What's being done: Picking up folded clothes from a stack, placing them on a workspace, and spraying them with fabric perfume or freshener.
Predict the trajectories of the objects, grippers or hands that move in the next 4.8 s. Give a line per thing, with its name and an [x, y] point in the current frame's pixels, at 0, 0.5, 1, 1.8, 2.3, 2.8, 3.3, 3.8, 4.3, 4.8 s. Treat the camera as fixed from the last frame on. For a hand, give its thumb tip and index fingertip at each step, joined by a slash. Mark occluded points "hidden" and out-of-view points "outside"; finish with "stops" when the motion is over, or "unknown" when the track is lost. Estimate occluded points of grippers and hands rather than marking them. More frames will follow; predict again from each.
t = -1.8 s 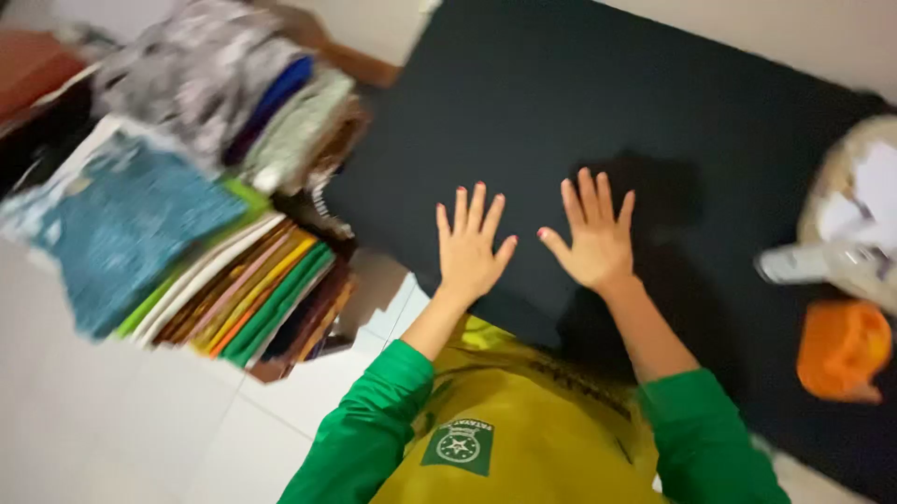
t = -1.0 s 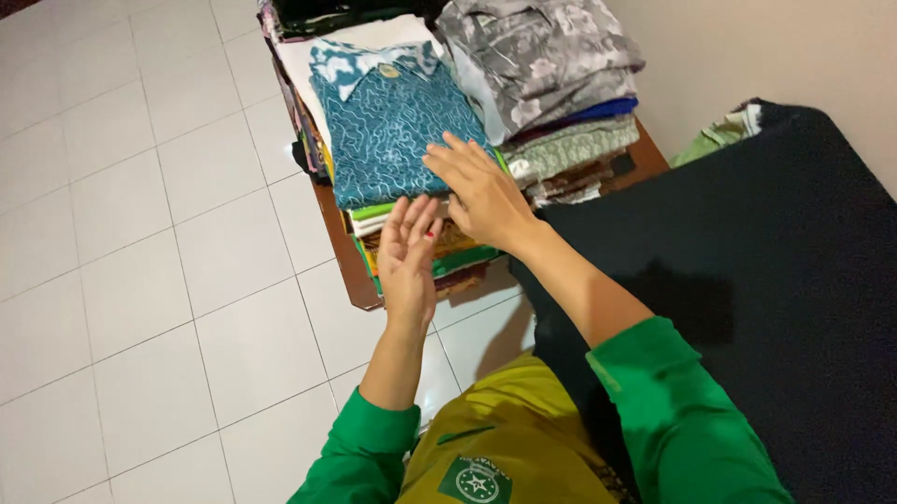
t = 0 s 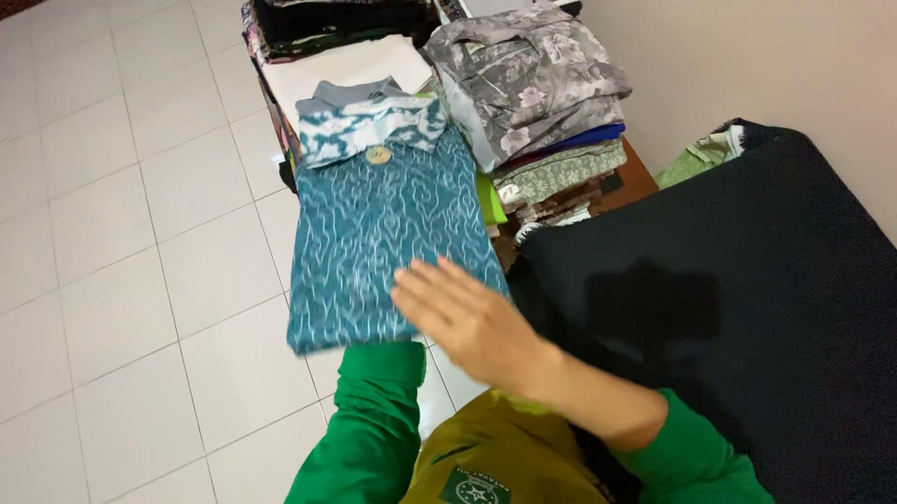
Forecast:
teal patterned shirt: [390, 224] [432, 277] [699, 350] [818, 380] [854, 402] stops
small clear spray bottle: outside outside outside outside outside outside outside [891, 501] outside outside
left hand: [379, 189]/[404, 172] [455, 180]/[489, 175] [696, 229]/[724, 251] [693, 376]/[712, 319] [757, 476]/[817, 446] [730, 460]/[768, 427] [722, 388]/[743, 351] [695, 341]/[697, 301] [696, 347]/[698, 307] [698, 353]/[706, 313]
right hand: [429, 319]/[399, 290] [487, 426]/[464, 393] [692, 474]/[693, 434] outside/[794, 490] outside outside outside [858, 479]/outside outside outside/[855, 500]

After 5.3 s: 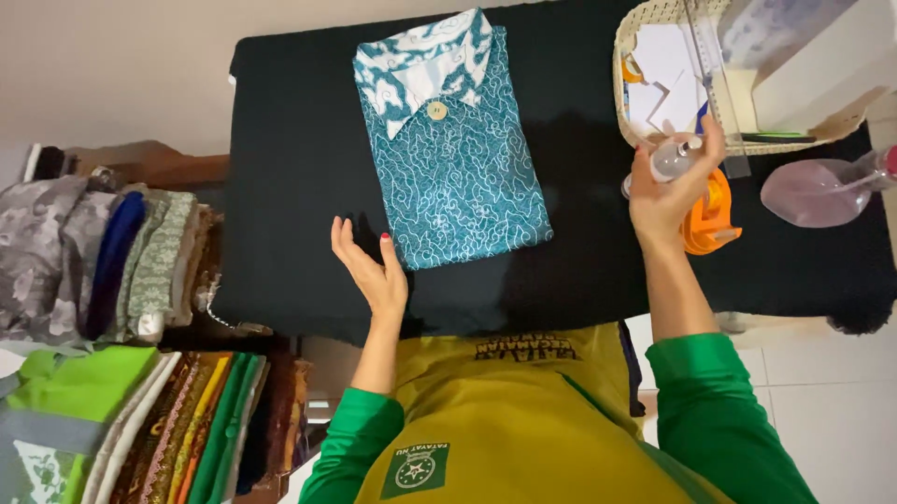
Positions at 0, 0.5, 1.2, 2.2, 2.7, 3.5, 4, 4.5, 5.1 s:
grey and lime green shirt: [59, 420] [59, 420] [59, 420] [64, 441] [81, 422] [163, 463] [234, 387] [427, 200] [468, 107]
left hand: [383, 237]/[347, 220] [391, 248]/[355, 226] [306, 352]/[266, 350] [184, 448]/[137, 461] [133, 445]/[126, 417] [131, 409]/[137, 370] [222, 298]/[249, 267] [356, 138]/[391, 121] [372, 76]/[410, 64]
right hand: [640, 151]/[705, 120] [622, 156]/[715, 124] [379, 254]/[365, 225] [151, 417]/[100, 428] [102, 437]/[71, 447] [248, 503]/outside [353, 368]/[326, 316] [512, 283]/[512, 236] [544, 172]/[548, 128]

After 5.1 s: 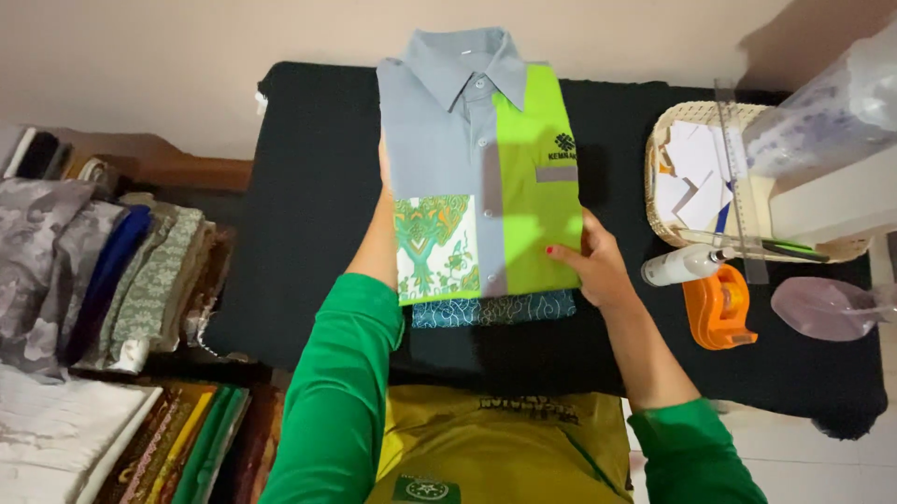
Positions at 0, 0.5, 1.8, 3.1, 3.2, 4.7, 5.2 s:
grey and lime green shirt: [481, 171] [480, 176] [488, 203] [481, 193] stops
small clear spray bottle: [685, 265] [685, 265] [685, 265] [685, 265] [685, 265] [574, 239] [563, 207]
left hand: [383, 121]/[425, 113] [406, 145]/[430, 146] [413, 212]/[425, 199] [408, 325]/[409, 282] [409, 333]/[392, 288] [380, 284]/[368, 264] [378, 285]/[364, 266]
right hand: [550, 253]/[561, 206] [547, 242]/[550, 212] [551, 258]/[557, 230] [626, 325]/[646, 305] [661, 307]/[721, 300] [551, 256]/[588, 181] [547, 211]/[570, 166]

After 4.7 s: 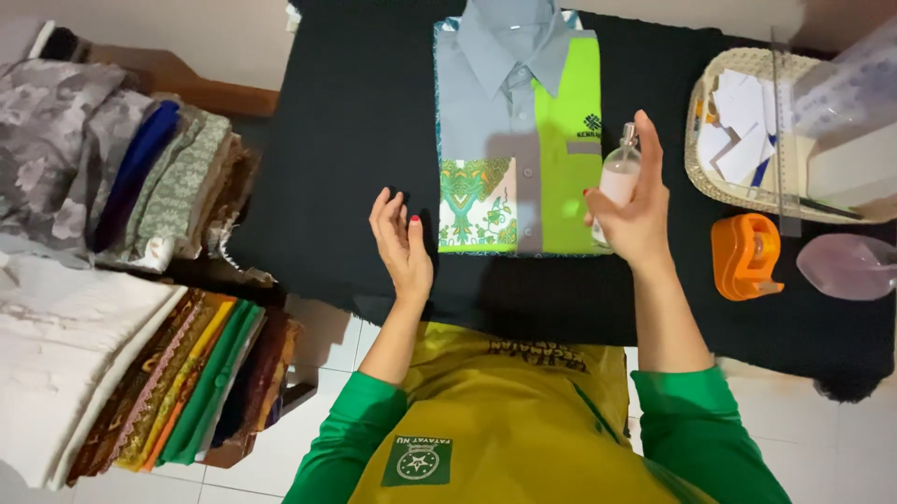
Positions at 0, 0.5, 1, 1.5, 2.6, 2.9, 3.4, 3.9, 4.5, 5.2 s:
small clear spray bottle: [618, 179] [612, 143] [568, 174] [589, 234] [583, 156] [572, 229] [707, 201] [718, 202] stops
left hand: [412, 217]/[402, 195] [410, 218]/[399, 197] [410, 217]/[399, 197] [411, 217]/[401, 197] [409, 219]/[401, 201] [409, 219]/[402, 200] [407, 222]/[400, 203] [407, 223]/[399, 203] [408, 228]/[397, 211] [265, 347]/[220, 344]
right hand: [593, 194]/[643, 113] [593, 148]/[629, 92] [555, 186]/[567, 128] [574, 238]/[586, 197] [570, 171]/[586, 110] [562, 237]/[568, 192] [672, 198]/[761, 159] [686, 188]/[775, 166] [675, 205]/[791, 199] [340, 268]/[323, 249]

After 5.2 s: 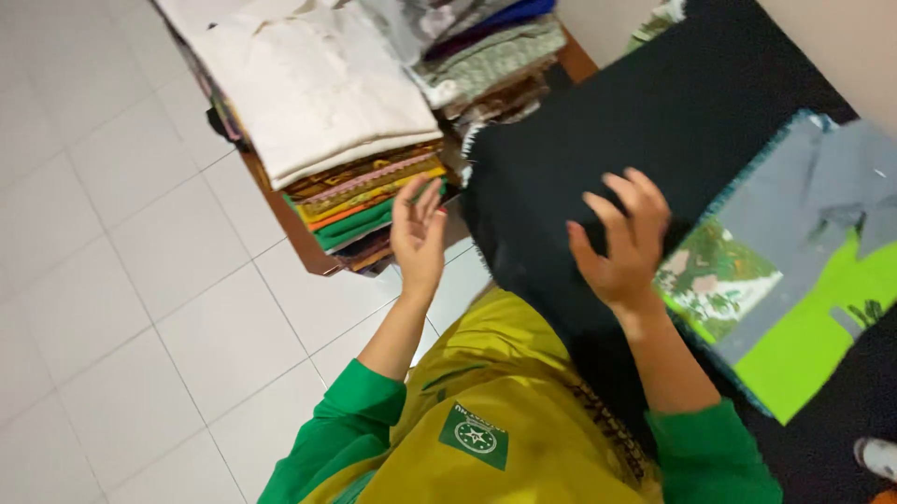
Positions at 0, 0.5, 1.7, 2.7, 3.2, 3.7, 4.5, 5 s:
cream ruffled blouse: [329, 91] [338, 88] [342, 121] [471, 218] [748, 265] [781, 259] [776, 267] [781, 267]
left hand: [440, 212]/[418, 179] [393, 194]/[365, 167] [300, 143]/[321, 100] [486, 113]/[533, 113] [757, 128]/[799, 165] [748, 187]/[750, 202] [737, 206]/[743, 206] [672, 246]/[683, 212]
right hand: [575, 221]/[591, 198] [402, 145]/[370, 113] [375, 179]/[346, 158] [541, 316]/[568, 266] [727, 371]/[775, 351] [765, 353]/[798, 335] [761, 355]/[800, 340] [753, 385]/[803, 377]

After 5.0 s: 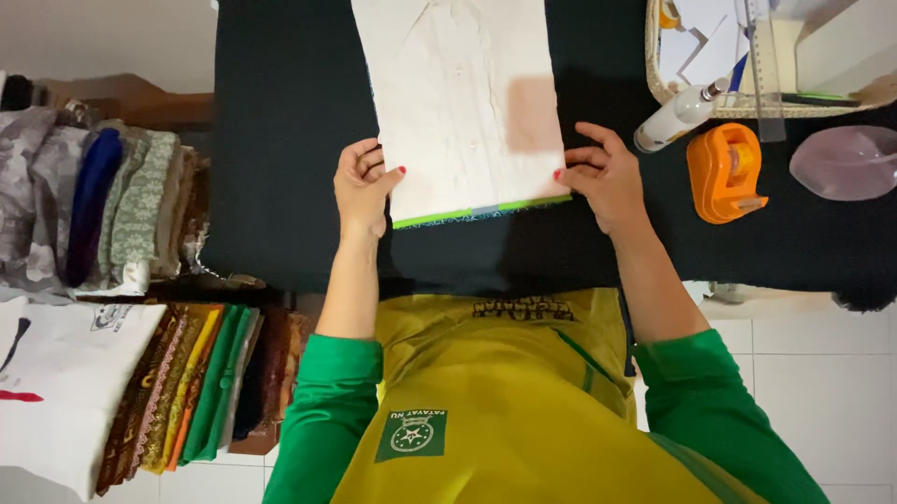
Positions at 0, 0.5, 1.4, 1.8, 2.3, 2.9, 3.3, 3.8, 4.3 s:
small clear spray bottle: [677, 118] [677, 118] [576, 143] [546, 98] [486, 115] [568, 118] [529, 79] [585, 175] [683, 103]
left hand: [403, 170]/[380, 143] [438, 170]/[406, 132] [362, 182]/[326, 153] [359, 183]/[327, 158] [354, 183]/[330, 161] [353, 184]/[328, 161] [352, 185]/[328, 164] [348, 187]/[326, 166] [338, 193]/[323, 169]
right hand: [559, 175]/[578, 128] [649, 153]/[724, 128] [552, 161]/[600, 86] [528, 109]/[546, 34] [480, 136]/[463, 68] [550, 139]/[561, 67] [522, 93]/[524, 22] [564, 184]/[576, 135] [646, 97]/[729, 45]

